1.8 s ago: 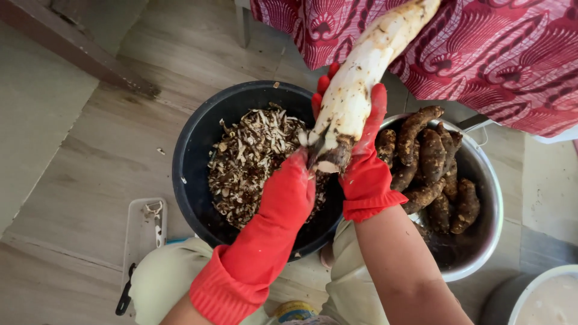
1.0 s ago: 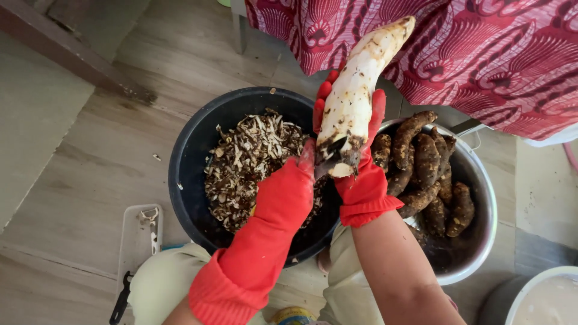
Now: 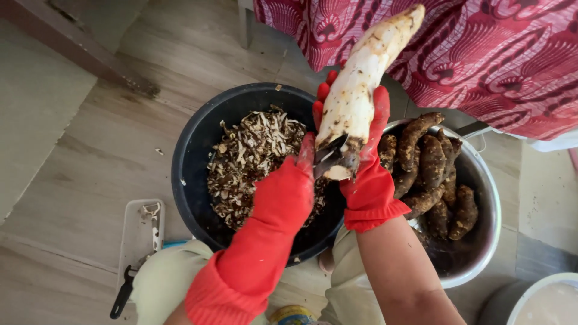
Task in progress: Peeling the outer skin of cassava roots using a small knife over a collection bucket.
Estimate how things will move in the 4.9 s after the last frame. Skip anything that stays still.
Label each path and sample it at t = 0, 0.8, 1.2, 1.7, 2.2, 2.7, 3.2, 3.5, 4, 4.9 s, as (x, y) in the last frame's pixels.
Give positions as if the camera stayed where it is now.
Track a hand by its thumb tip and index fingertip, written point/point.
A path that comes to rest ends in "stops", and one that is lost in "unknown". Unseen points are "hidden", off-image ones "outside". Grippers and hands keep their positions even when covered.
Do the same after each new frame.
large peeled cassava root: (359, 83) (355, 86) (356, 80) (364, 62) (365, 79) (342, 86) (339, 83) (334, 81) (325, 86) (312, 91)
yellow-handled peeling knife: (325, 155) (324, 149) (291, 136) (295, 142) (324, 171) (328, 188) (333, 173) (326, 175) (312, 152) (313, 160)
left hand: (306, 176)/(308, 135) (304, 174)/(308, 132) (297, 168)/(287, 136) (291, 155)/(304, 174) (315, 189)/(320, 161) (321, 204)/(323, 177) (334, 189)/(323, 166) (328, 191)/(323, 145) (299, 164)/(300, 158) (320, 175)/(306, 158)
right hand: (381, 93)/(342, 73) (378, 90)/(338, 79) (379, 87)/(337, 77) (384, 82)/(347, 69) (392, 93)/(347, 80) (365, 96)/(324, 100) (356, 96)/(327, 98) (358, 90)/(318, 101) (352, 99)/(312, 106) (345, 97)/(307, 102)

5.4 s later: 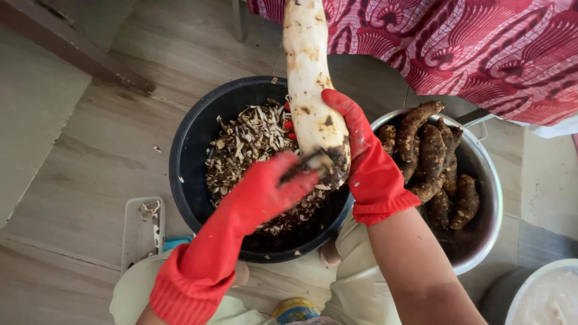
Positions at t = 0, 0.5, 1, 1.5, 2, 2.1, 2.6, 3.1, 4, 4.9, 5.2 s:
large peeled cassava root: (309, 86) (317, 78) (316, 77) (314, 83) (319, 80) (322, 81) (323, 74) (336, 70) (325, 77) (324, 73) (324, 71)
yellow-handled peeling knife: (303, 166) (295, 136) (300, 136) (296, 154) (298, 171) (300, 178) (313, 180) (334, 165) (314, 165) (307, 114) (315, 114)
left hand: (320, 174)/(314, 173) (291, 149)/(284, 151) (300, 150)/(288, 136) (296, 156)/(292, 171) (285, 182)/(290, 164) (288, 181)/(279, 170) (281, 179)/(299, 165) (307, 180)/(314, 158) (284, 173)/(296, 152) (304, 132)/(295, 126) (319, 118)/(309, 117)
right hand: (339, 85)/(303, 90) (339, 94)/(305, 96) (339, 90)/(304, 90) (332, 80)/(300, 77) (349, 84)/(296, 90) (350, 81)/(299, 87) (347, 82)/(302, 97) (357, 77)/(317, 94) (352, 78)/(308, 95) (359, 86)/(323, 84) (353, 95)/(332, 82)

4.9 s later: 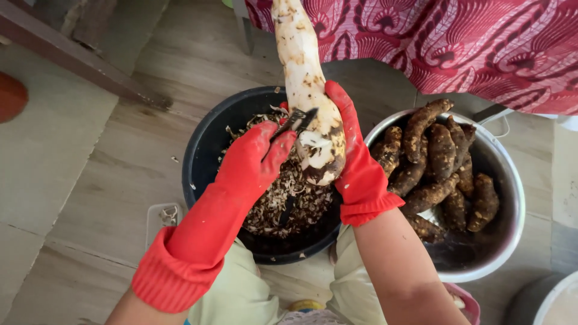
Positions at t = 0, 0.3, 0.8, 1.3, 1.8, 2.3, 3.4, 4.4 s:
large peeled cassava root: (304, 86) (304, 84) (298, 87) (303, 82) (305, 84) (322, 79) (314, 79) (308, 79)
yellow-handled peeling knife: (293, 124) (299, 123) (309, 136) (291, 140) (309, 168) (305, 161) (297, 153) (304, 132)
left hand: (289, 141)/(284, 135) (300, 128)/(295, 127) (309, 146)/(303, 142) (294, 149)/(288, 149) (279, 174)/(298, 153) (277, 173)/(286, 160) (285, 175)/(292, 142) (289, 143)/(285, 129)
right hand: (335, 97)/(307, 95) (330, 105)/(315, 93) (332, 94)/(293, 100) (334, 78)/(291, 94) (334, 86)/(289, 100) (355, 79)/(305, 90) (338, 79)/(296, 92) (331, 92)/(296, 93)

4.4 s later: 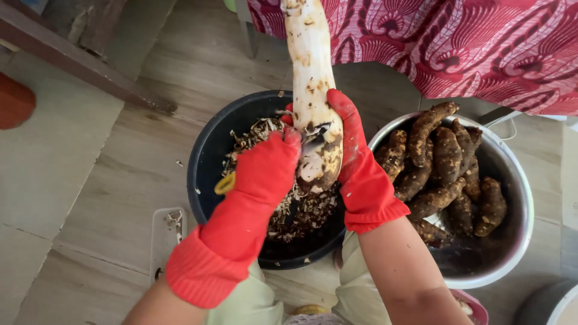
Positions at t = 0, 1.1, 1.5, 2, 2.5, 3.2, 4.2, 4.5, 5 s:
large peeled cassava root: (313, 88) (318, 99) (314, 103) (307, 103) (306, 104) (309, 108) (303, 105) (306, 106) (302, 109)
yellow-handled peeling knife: (309, 139) (294, 184) (300, 167) (302, 183) (294, 131) (311, 159) (289, 174) (303, 177) (299, 190)
left hand: (294, 151)/(290, 136) (292, 201)/(293, 153) (314, 179)/(307, 140) (309, 199)/(296, 144) (299, 142)/(289, 126) (319, 167)/(297, 141) (306, 182)/(290, 139) (310, 195)/(297, 149) (306, 199)/(292, 150)
right hand: (336, 102)/(302, 102) (336, 91)/(297, 107) (333, 97)/(289, 114) (318, 99)/(284, 121) (315, 95)/(294, 114) (312, 98)/(294, 120) (328, 98)/(290, 118) (326, 98)/(290, 119) (320, 101)/(288, 121)

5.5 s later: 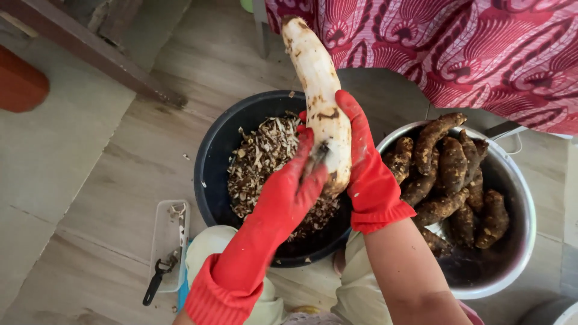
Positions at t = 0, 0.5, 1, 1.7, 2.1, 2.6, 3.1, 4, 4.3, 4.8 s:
large peeled cassava root: (323, 103) (302, 119) (302, 116) (300, 121) (305, 114) (309, 113) (337, 108) (300, 169) (264, 226) (284, 203)
yellow-handled peeling knife: (314, 160) (296, 165) (303, 145) (297, 159) (295, 158) (279, 133) (269, 216) (241, 208) (235, 211) (269, 169)
left hand: (311, 149)/(319, 141) (299, 184)/(287, 132) (307, 159)/(286, 124) (300, 170)/(286, 127) (301, 171)/(296, 132) (283, 137)/(279, 126) (259, 156)/(271, 164) (185, 160)/(223, 173) (204, 156)/(226, 148) (275, 180)/(261, 145)
right hand: (336, 96)/(310, 111) (327, 103)/(310, 108) (314, 111)/(308, 102) (312, 108)/(284, 117) (319, 103)/(288, 117) (324, 99)/(289, 119) (370, 97)/(329, 90) (325, 141)/(281, 159) (276, 270)/(263, 220) (256, 209)/(273, 164)

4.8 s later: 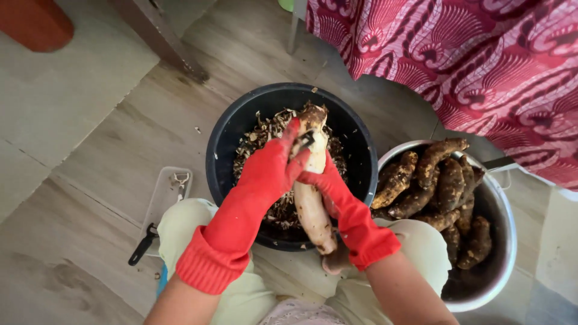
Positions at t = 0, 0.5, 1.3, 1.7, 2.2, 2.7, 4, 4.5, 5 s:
large peeled cassava root: (309, 179) (312, 192) (316, 165) (329, 138) (341, 155) (358, 164) stops
yellow-handled peeling knife: (302, 144) (314, 118) (298, 86) (306, 123) (309, 126) (325, 149) (294, 132) (332, 154) (322, 138)
left hand: (307, 153)/(298, 121) (329, 134)/(305, 112) (312, 102)/(283, 83) (309, 134)/(292, 87) (320, 133)/(301, 125) (330, 158)/(304, 134) (307, 130)/(296, 133) (339, 160)/(321, 119) (337, 133)/(321, 120)
right hand: (284, 177)/(303, 142) (291, 188)/(312, 147) (283, 189)/(318, 120) (312, 164)/(330, 101) (331, 174)/(333, 121) (350, 182)/(346, 133) (349, 184)/(344, 134) (336, 194)/(333, 140) (337, 190)/(336, 138)

